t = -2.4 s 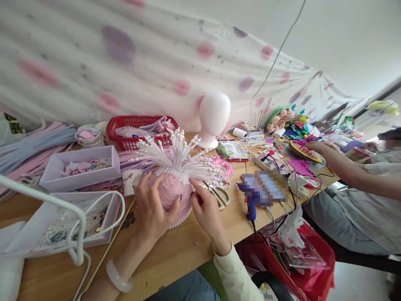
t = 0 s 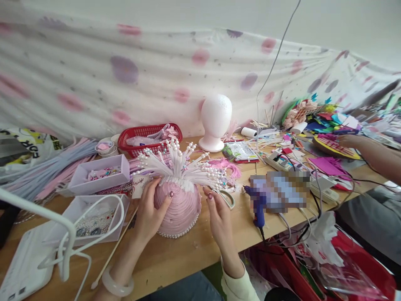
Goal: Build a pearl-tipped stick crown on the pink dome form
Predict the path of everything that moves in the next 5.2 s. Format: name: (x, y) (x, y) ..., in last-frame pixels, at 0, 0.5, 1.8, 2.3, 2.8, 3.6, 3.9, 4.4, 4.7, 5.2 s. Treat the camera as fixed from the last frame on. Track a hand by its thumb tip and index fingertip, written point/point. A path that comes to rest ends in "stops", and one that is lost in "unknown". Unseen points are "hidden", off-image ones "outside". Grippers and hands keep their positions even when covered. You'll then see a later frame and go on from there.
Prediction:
pink dome headpiece with pearl-tipped sticks: (177, 196) (181, 196) (186, 199) (187, 199) (184, 200) (178, 201) (177, 202) (177, 204) (175, 203) (178, 206)
left hand: (167, 194)/(161, 179) (179, 199)/(174, 178) (173, 191)/(171, 184) (177, 183)/(168, 177) (176, 178)/(170, 174) (183, 167)/(180, 157) (186, 169)/(185, 156) (185, 169)/(183, 163) (179, 163)/(172, 143) (192, 159)/(187, 148)
right hand: (209, 198)/(204, 191) (204, 178)/(205, 178) (202, 175)/(202, 167) (203, 178)/(203, 174) (198, 178)/(199, 174) (192, 166)/(197, 154) (184, 165)/(186, 157) (183, 164)/(185, 154) (190, 162)/(196, 146) (187, 161)/(185, 153)

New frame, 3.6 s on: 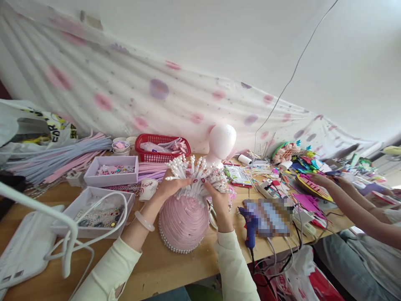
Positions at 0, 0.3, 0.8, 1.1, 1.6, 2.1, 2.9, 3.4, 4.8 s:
left hand: (197, 177)/(193, 169) (198, 180)/(198, 169) (198, 179)/(196, 175) (196, 173)/(189, 156) (206, 173)/(202, 163) (206, 170)/(202, 161) (179, 166)/(171, 154) (167, 169)/(159, 159) (166, 208)/(163, 203)
right hand: (203, 178)/(207, 169) (198, 176)/(199, 170) (197, 175)/(198, 167) (204, 174)/(209, 163) (201, 173)/(199, 166) (200, 172)/(198, 163) (218, 181)/(223, 171) unknown

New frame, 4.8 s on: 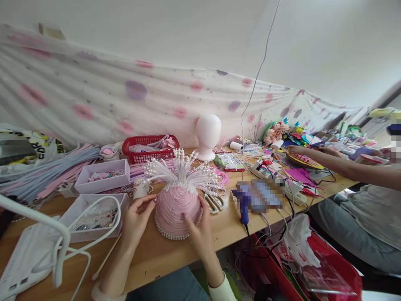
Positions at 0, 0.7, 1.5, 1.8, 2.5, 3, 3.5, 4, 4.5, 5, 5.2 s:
pink dome headpiece with pearl-tipped sticks: (179, 199) (177, 191) (173, 188) (172, 187) (178, 196) (181, 197) (174, 193) (172, 191) stops
left hand: (157, 201)/(156, 197) (182, 215)/(193, 208) (178, 196)/(185, 193) (180, 194)/(185, 189) (199, 167)/(210, 160) (201, 174)/(206, 168) (180, 193)/(182, 193) (183, 191)/(180, 189) (183, 187)/(172, 180) stops
right hand: (186, 215)/(198, 196) (201, 188)/(201, 185) (193, 182)/(191, 186) (193, 184)/(191, 185) (195, 184)/(191, 184) (195, 185)/(193, 181) (192, 185)/(191, 182) (191, 185)/(190, 182) (191, 186)/(190, 181) (193, 186)/(190, 183) (193, 185)/(191, 185)

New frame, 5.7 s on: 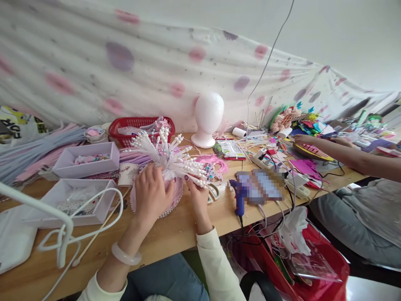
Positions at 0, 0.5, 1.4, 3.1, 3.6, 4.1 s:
pink dome headpiece with pearl-tipped sticks: (160, 178) (159, 178) (178, 184) (176, 185) (174, 183) (169, 181)
left hand: (170, 179)/(162, 170) (170, 178)/(163, 171) (169, 192)/(163, 175) (176, 212)/(167, 184) (173, 211)/(155, 184) (158, 184)/(153, 164)
right hand: (187, 177)/(187, 176) (191, 174)/(192, 182) (180, 198)/(196, 178) (196, 174)/(198, 174) (195, 179)/(196, 176) (188, 195)/(189, 186)

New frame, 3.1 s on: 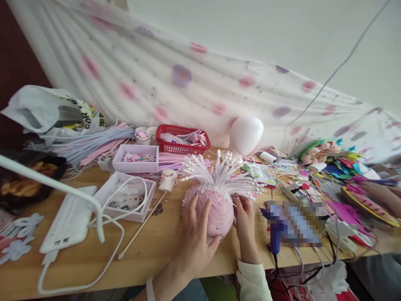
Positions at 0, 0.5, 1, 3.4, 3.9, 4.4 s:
pink dome headpiece with pearl-tipped sticks: (212, 202) (212, 200) (209, 198) hidden (204, 196) (204, 199)
blue hot glue gun: hidden hidden hidden (220, 257) (292, 236) (272, 225)
left hand: (211, 231)/(210, 201) (210, 230)/(197, 198) (201, 200)/(195, 177) unknown
right hand: (234, 196)/(232, 196) (234, 201)/(232, 198) (229, 218)/(226, 208) (214, 270)/(227, 248) (278, 232)/(274, 229) (262, 225)/(264, 219)

